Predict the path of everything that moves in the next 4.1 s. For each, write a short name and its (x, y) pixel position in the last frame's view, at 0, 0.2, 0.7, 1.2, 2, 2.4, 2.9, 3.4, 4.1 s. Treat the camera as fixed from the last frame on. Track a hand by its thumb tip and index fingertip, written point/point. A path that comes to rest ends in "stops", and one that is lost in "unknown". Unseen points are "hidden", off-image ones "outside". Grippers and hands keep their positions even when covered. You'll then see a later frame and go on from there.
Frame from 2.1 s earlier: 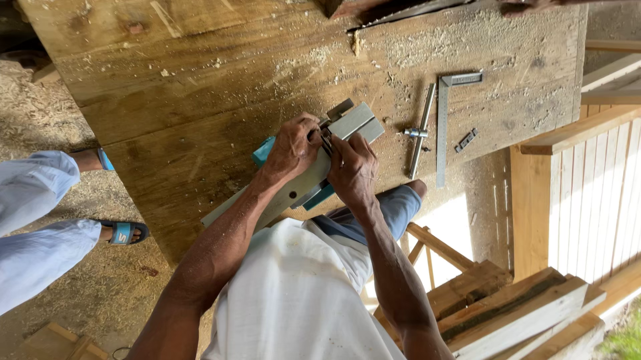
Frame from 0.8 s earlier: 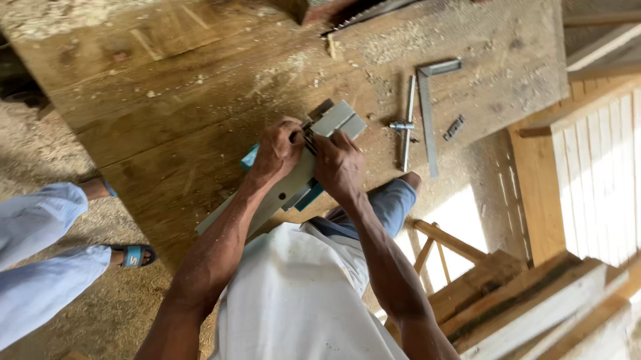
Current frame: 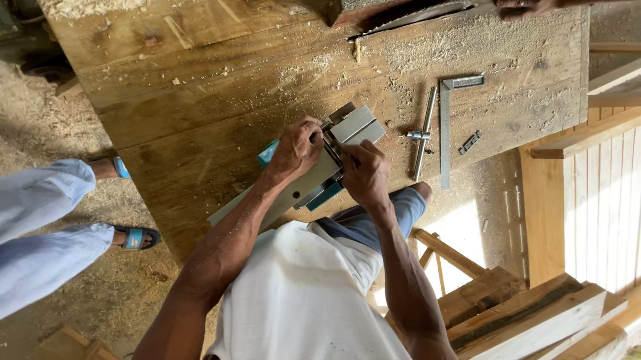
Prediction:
grey and teal electric planer: (307, 181) (309, 178) (308, 181) (308, 182) (307, 180) (312, 176) (313, 169) (324, 179) (332, 178)
slotted metal planer blade plate: (332, 148) (332, 143) (332, 148) (328, 146) (333, 151) (383, 149) (392, 168) (388, 174) (388, 174)
left hand: (315, 132)/(319, 134) (316, 135)/(320, 134) (320, 134)/(320, 133) (315, 136)/(318, 137) (317, 135)/(321, 131) (326, 135)/(323, 134) (336, 125)/(327, 125) (352, 139)/(347, 139) (361, 144)/(358, 139)
right hand: (340, 150)/(337, 143) (343, 146)/(340, 140) (346, 153)/(342, 145) (345, 151)/(343, 147) (349, 159)/(347, 151) (387, 161)/(388, 153) (389, 176)/(392, 170) (374, 195)/(359, 192) (432, 167)/(436, 162)

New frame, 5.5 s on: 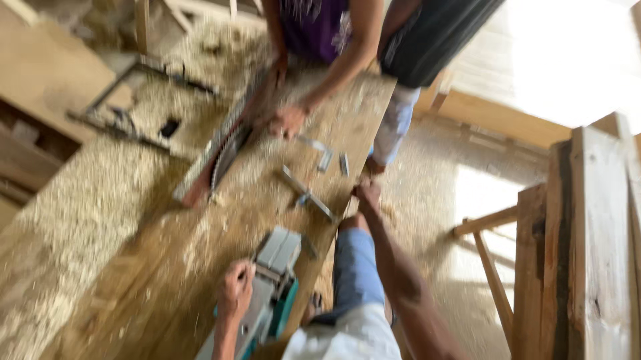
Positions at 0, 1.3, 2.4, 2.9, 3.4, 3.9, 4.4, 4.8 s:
slotted metal planer blade plate: (345, 164) (353, 160) (295, 271) (287, 280) (281, 270) (265, 275) stops
right hand: (364, 168)/(357, 169) (353, 166)/(370, 168) (312, 277)/(313, 282) (300, 284)/(304, 290) (299, 278)/(301, 284) (280, 276)/(282, 278) (275, 278)/(277, 276) (274, 277)/(275, 276)

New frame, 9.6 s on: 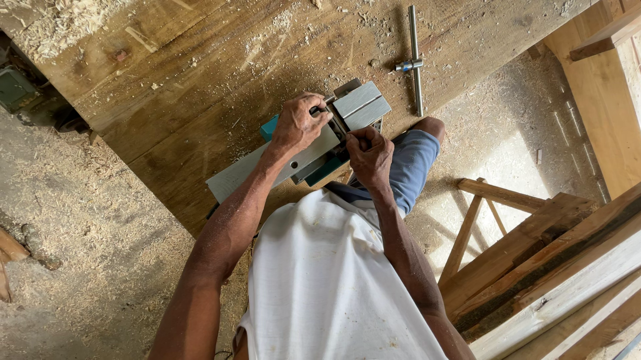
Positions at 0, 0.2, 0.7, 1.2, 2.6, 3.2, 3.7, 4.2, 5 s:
grey and teal electric planer: (307, 153) (307, 154) (308, 154) (306, 154) (305, 156) (305, 150) (311, 141) (313, 144) (318, 146)
left hand: (330, 115)/(323, 112) (329, 119)/(323, 112) (329, 120)/(323, 114) (326, 120)/(319, 113) (326, 117)/(321, 111) (327, 111)/(322, 107) (338, 100)/(332, 91) (341, 104)/(334, 99) (342, 105)/(335, 99)
right hand: (350, 136)/(350, 138) (349, 135)/(350, 139) (349, 137)/(349, 139) (347, 138)/(346, 139) (344, 137)/(344, 136) (353, 121)/(349, 113) (345, 119)/(342, 111) (347, 121)/(346, 115) (355, 126)/(355, 118)

